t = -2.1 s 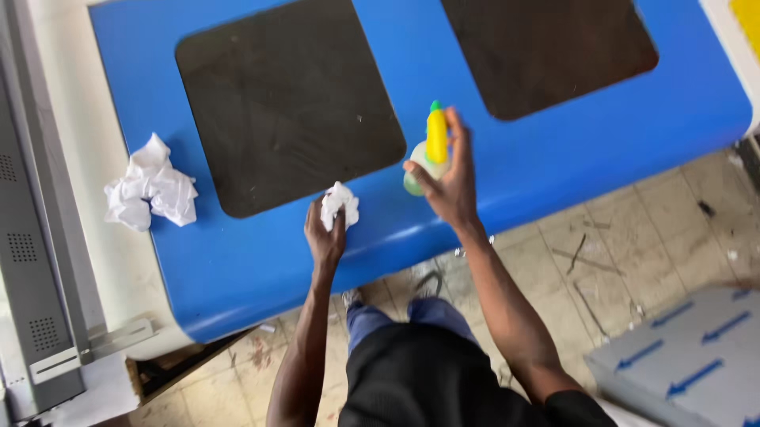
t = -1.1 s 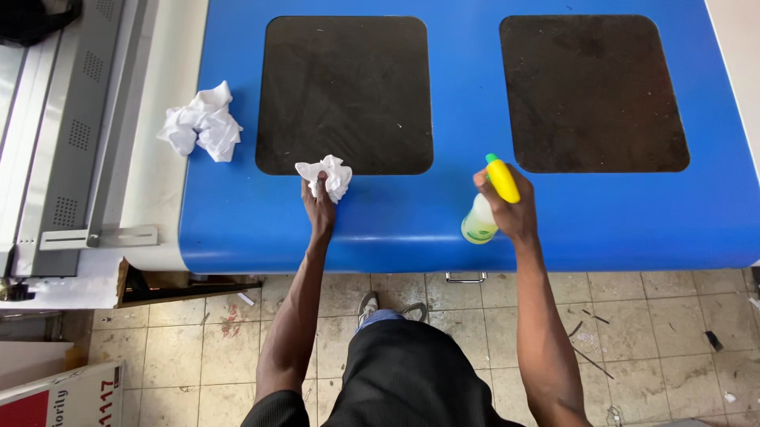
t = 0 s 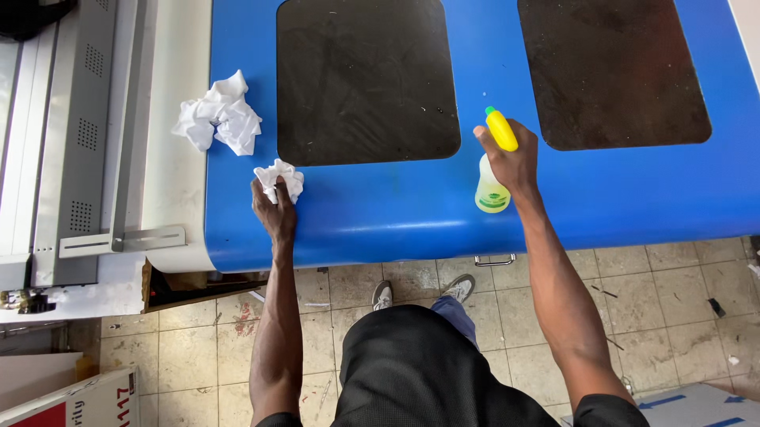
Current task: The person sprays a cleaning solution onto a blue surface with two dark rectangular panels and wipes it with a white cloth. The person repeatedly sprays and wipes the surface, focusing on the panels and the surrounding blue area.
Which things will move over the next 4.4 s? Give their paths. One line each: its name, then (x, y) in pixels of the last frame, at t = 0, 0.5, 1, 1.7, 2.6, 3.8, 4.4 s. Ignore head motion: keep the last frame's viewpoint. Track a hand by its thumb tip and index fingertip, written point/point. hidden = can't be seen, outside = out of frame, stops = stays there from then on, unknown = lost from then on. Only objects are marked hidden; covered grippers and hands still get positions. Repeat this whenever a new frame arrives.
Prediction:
spray bottle with yellow trigger head: (495, 168) (474, 174) (502, 182) (433, 189) (439, 175) (509, 216) (521, 237)
small white cloth: (280, 180) (279, 182) (283, 183) (284, 182) (256, 183) stops
left hand: (276, 176)/(271, 175) (277, 176)/(273, 177) (281, 178)/(274, 178) (281, 178)/(274, 178) (249, 182)/(240, 181) (242, 180)/(220, 187) (247, 178)/(223, 184)
right hand: (475, 130)/(486, 136) (442, 157)/(459, 155) (488, 153)/(504, 142) (412, 205)/(415, 180) (409, 165)/(417, 150) (489, 208)/(498, 208) (517, 207)/(523, 215)

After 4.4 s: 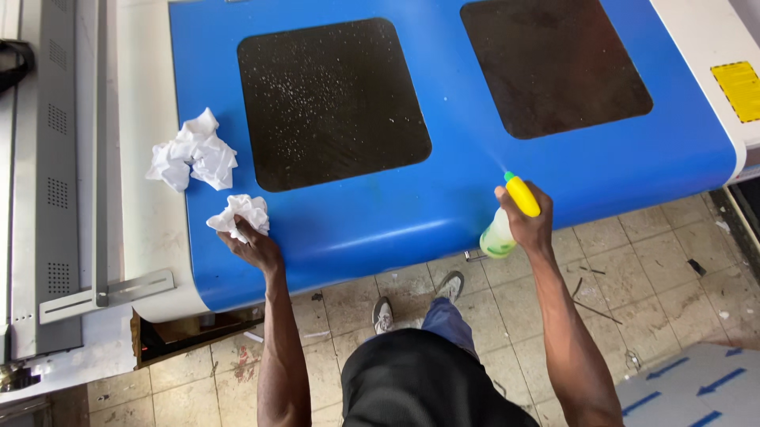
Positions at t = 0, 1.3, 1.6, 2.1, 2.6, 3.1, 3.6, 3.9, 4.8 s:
spray bottle with yellow trigger head: (506, 223) (445, 274) (430, 273) (426, 267) (434, 267) (452, 250) (492, 246) (492, 250) (495, 254)
left hand: (232, 210)/(208, 220) (224, 226)/(196, 234) (220, 222)/(189, 241) (219, 220)/(190, 238) (222, 220)/(198, 239) (223, 219)/(196, 230) (229, 220)/(201, 224) (226, 220)/(200, 233) (228, 220)/(201, 235)
right hand: (497, 195)/(504, 203) (426, 269)/(430, 265) (415, 280)/(414, 268) (410, 268)/(406, 256) (411, 267)/(412, 262) (438, 240)/(437, 227) (494, 224)/(493, 213) (495, 222)/(492, 217) (496, 224)/(494, 220)

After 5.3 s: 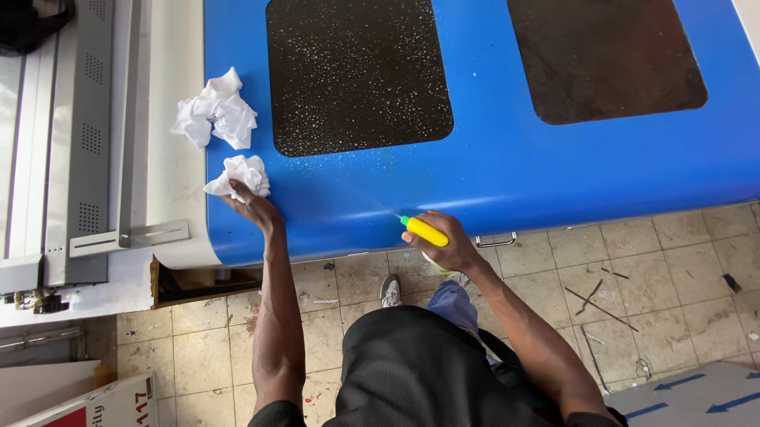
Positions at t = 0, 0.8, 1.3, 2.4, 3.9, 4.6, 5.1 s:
spray bottle with yellow trigger head: (430, 241) (441, 214) (487, 190) (504, 158) (409, 170) (502, 146) (588, 132)
small white cloth: (240, 177) (240, 167) (245, 165) (250, 166) stops
left hand: (220, 166)/(207, 186) (226, 157)/(201, 170) (232, 160)/(211, 176) (236, 154)/(213, 170) (240, 157)/(220, 170) (246, 156)/(222, 161) (247, 160)/(236, 157)
right hand: (405, 242)/(410, 238) (436, 193)/(430, 190) (484, 157)/(483, 161) (498, 127)/(502, 134) (374, 159)/(378, 149) (496, 107)/(498, 110) (619, 78)/(623, 75)

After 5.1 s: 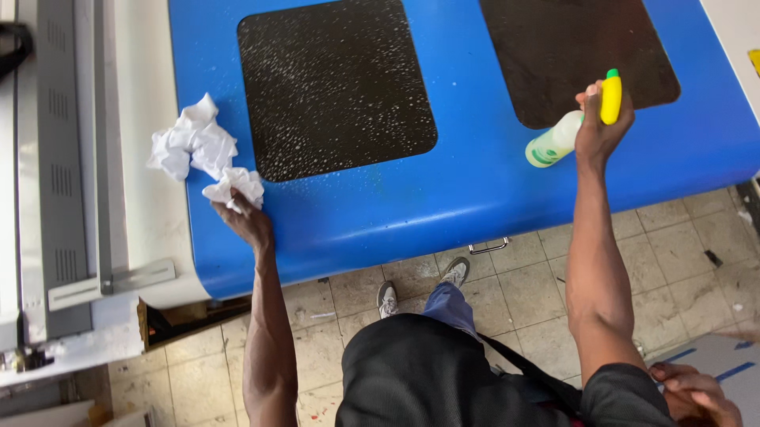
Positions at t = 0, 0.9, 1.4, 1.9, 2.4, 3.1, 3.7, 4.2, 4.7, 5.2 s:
small white cloth: (235, 189) (354, 198) (420, 147) (415, 155) (412, 159) (397, 110) (461, 169) (288, 211) (487, 189) (303, 216)
left hand: (226, 188)/(214, 184) (331, 196)/(352, 172) (274, 190)/(272, 177) (365, 218)/(367, 214) (359, 203)/(361, 176) (213, 219)/(210, 217) (224, 227)/(211, 221) (216, 224)/(198, 214) (223, 224)/(200, 212) (223, 232)/(198, 209)
right hand: (594, 81)/(598, 76) (367, 222)/(377, 172) (425, 154)/(448, 123) (435, 147)/(422, 135) (374, 181)/(390, 146) (359, 127)/(376, 89) (436, 182)/(453, 161) (259, 240)/(248, 211) (470, 200)/(469, 186) (264, 235)/(269, 203)

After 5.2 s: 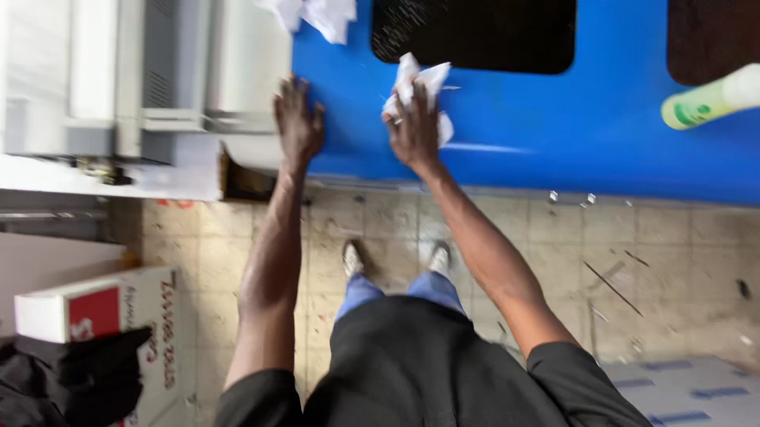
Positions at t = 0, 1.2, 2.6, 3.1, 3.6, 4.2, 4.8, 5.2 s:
small white cloth: (418, 97) (370, 126) (436, 111) (431, 113) (428, 114) (431, 109) (423, 117) (432, 73)
large crumpled white cloth: (311, 15) (311, 15) outside outside (106, 19) (74, 56) (90, 65) (90, 65)
left hand: (326, 92)/(308, 58) (250, 121)/(231, 89) (358, 6)/outside outside (94, 40)/outside (116, 42)/(42, 13) (313, 105)/(304, 84) (310, 106)/(298, 76)
right hand: (373, 106)/(385, 73) (356, 140)/(351, 111) (423, 99)/(433, 80) (418, 96)/(429, 83) (418, 94)/(426, 81) (421, 100)/(427, 85) (409, 126)/(414, 107) (404, 62)/(430, 39)

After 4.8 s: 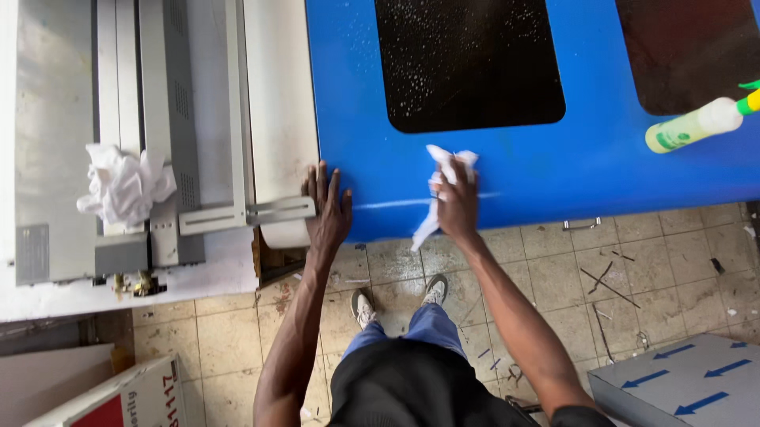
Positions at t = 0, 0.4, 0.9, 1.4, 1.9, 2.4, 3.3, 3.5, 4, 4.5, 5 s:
small white cloth: (448, 181) (452, 144) (468, 177) (436, 129) (515, 152) (400, 136) (568, 102) (586, 152) (603, 48) (595, 133) (457, 106)
left hand: (351, 189)/(340, 171) (349, 190)/(336, 166) (353, 185)/(331, 160) (345, 153)/(322, 137) (340, 148)/(315, 128) (330, 113)/(300, 104) (337, 89)/(315, 102) (322, 100)/(298, 95) (344, 90)/(306, 91) (333, 97)/(303, 92) (356, 95)/(322, 78)
right hand: (435, 191)/(438, 174) (425, 137)/(446, 116) (469, 188)/(453, 171) (416, 134)/(430, 101) (507, 151)/(509, 122) (370, 150)/(367, 116) (553, 103)/(564, 72) (568, 158)/(585, 127) (581, 14)/outside (590, 144)/(594, 108) (415, 120)/(433, 84)

